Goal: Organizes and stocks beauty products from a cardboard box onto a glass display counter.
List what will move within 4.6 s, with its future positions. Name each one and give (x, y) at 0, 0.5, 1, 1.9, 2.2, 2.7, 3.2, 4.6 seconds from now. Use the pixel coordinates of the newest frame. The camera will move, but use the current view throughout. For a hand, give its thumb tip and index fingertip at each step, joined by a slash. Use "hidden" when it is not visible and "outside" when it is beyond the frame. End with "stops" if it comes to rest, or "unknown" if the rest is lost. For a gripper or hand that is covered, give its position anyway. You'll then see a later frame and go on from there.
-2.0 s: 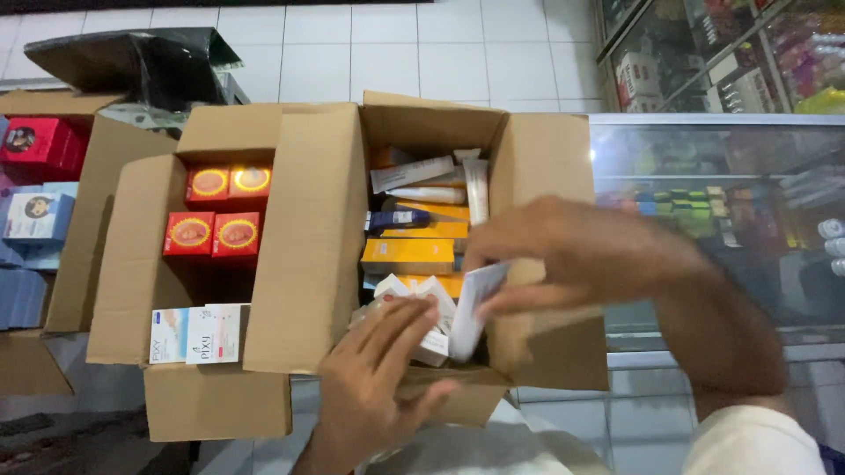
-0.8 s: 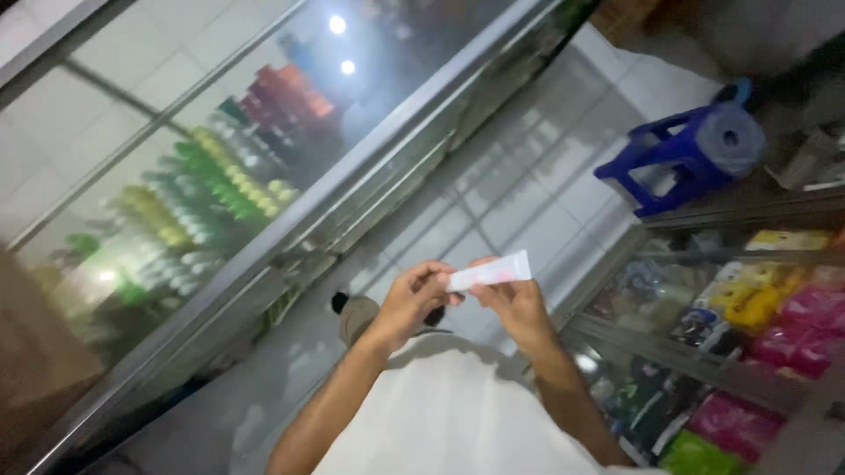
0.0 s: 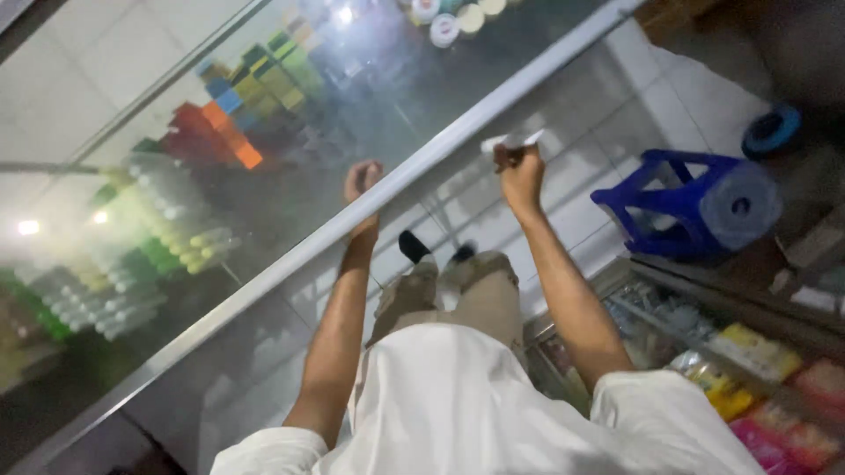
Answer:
white and pink cosmetic tube: (512, 141) (414, 68) (400, 49) outside outside outside outside outside
left hand: (376, 165)/(375, 164) (403, 110)/(385, 88) (399, 111)/(377, 73) (406, 106)/(367, 52) (400, 108)/(367, 56) (399, 110)/(364, 53) (392, 115)/(368, 59) (390, 189)/(374, 170)
right hand: (498, 144)/(509, 147) (412, 82)/(412, 60) (396, 67)/(403, 55) (372, 7)/outside (371, 3)/outside (374, 17)/(395, 8) (374, 13)/(389, 20) (448, 115)/(447, 88)

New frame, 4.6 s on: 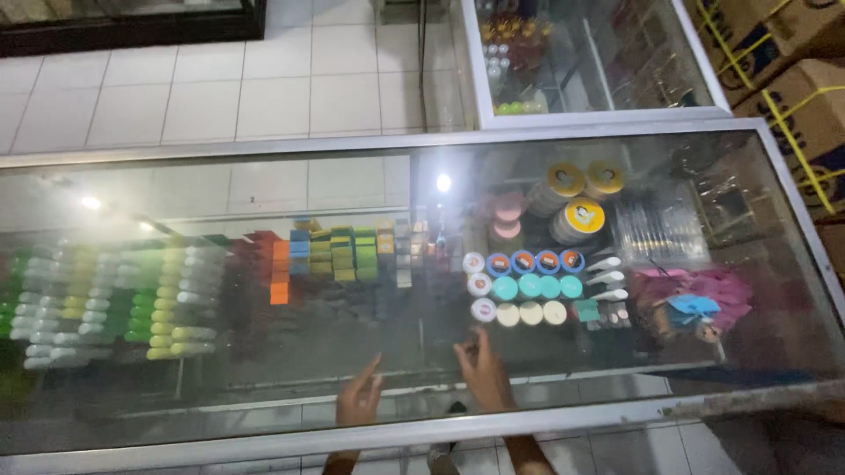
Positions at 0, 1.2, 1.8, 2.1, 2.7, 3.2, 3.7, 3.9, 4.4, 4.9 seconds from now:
left hand: (381, 382)/(377, 358) outside outside outside outside outside outside outside outside outside
right hand: (458, 352)/(468, 331) outside outside outside outside outside outside outside outside outside

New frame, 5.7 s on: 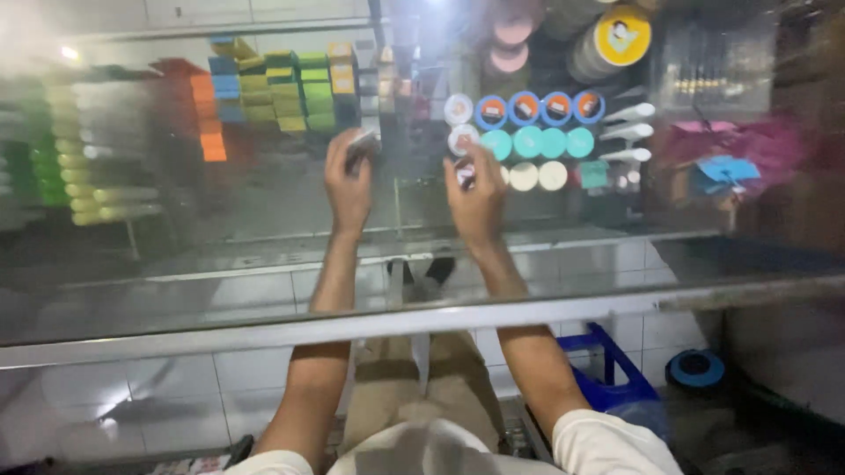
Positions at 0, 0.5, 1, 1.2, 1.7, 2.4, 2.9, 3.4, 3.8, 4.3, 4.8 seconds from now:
white and pink cosmetic tube: (363, 144) (392, 92) (398, 87) (402, 86) (403, 89) (401, 93) (399, 95) hidden hidden hidden hidden
left hand: (366, 157)/(362, 134) (390, 119)/(388, 84) (391, 110)/(392, 77) (394, 110)/(393, 77) (400, 117)/(393, 83) (402, 121)/(391, 83) (402, 150)/(376, 124) (375, 258)/(370, 238) (321, 386)/(322, 365) outside outside
right hand: (450, 160)/(463, 144) (430, 87)/(426, 60) (428, 78)/(424, 69) (429, 74)/(425, 66) (436, 84)/(430, 64) (434, 94)/(438, 64) (457, 129)/(455, 124) (454, 290)/(458, 272) (319, 403)/(312, 396) outside outside

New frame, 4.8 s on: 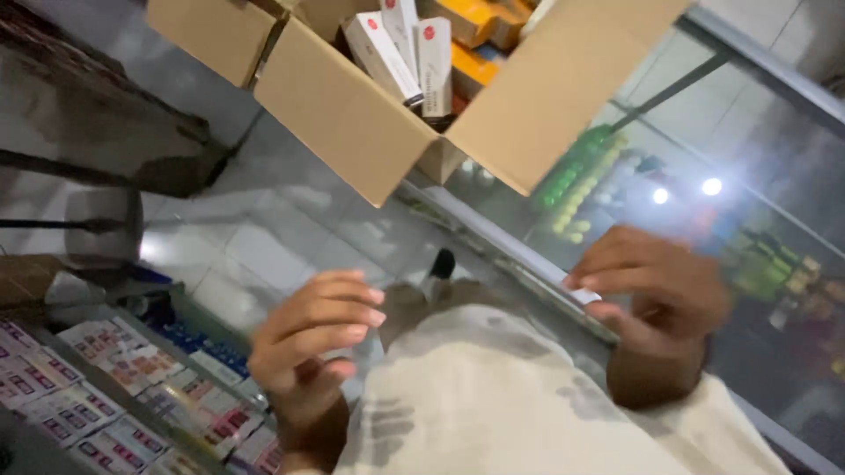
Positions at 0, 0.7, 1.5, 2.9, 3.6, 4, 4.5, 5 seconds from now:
white and pink cosmetic tube: hidden outside hidden (460, 274) outside outside outside outside
left hand: (353, 372)/(367, 335) outside outside (376, 283)/(452, 242) outside outside outside (791, 422)/(788, 397)
right hand: (581, 305)/(589, 287) outside outside (510, 304)/(512, 290) outside outside outside outside

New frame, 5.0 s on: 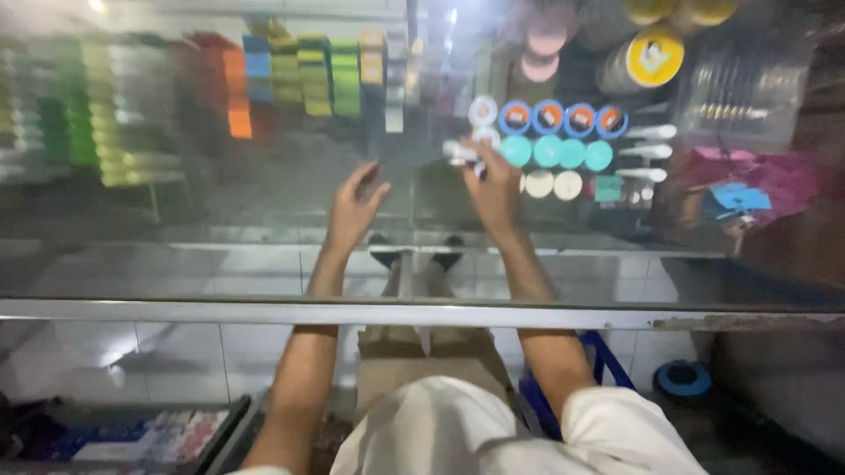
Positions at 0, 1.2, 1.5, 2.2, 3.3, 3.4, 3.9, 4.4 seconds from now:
white and pink cosmetic tube: (462, 154) (450, 111) (452, 109) (456, 116) hidden hidden hidden hidden
left hand: (386, 187)/(375, 165) (434, 141)/(435, 115) (432, 140)/(436, 111) (438, 125)/(442, 114) (357, 308)/(357, 296) (337, 337)/(337, 326) outside outside
right hand: (463, 166)/(464, 142) (448, 122)/(448, 101) (450, 125)/(450, 104) (455, 132)/(463, 105) (398, 343)/(392, 328) (365, 354)/(360, 339) (148, 433)/(143, 429) outside

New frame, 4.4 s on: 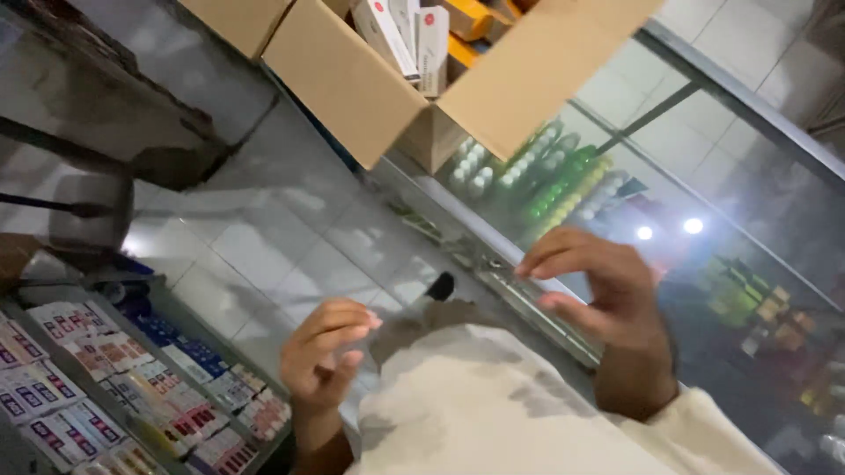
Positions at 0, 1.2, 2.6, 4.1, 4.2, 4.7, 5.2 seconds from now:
white and pink cosmetic tube: hidden (621, 6) outside (800, 454) (806, 444) (836, 435) (833, 432)
left hand: (364, 354)/(367, 335) (406, 3)/outside (539, 465)/outside (798, 461)/(813, 454) (792, 449)/(827, 446) (809, 432)/outside (806, 434)/outside
right hand: (535, 306)/(540, 283) (553, 52)/(561, 64) (504, 472)/outside outside outside (842, 465)/outside outside

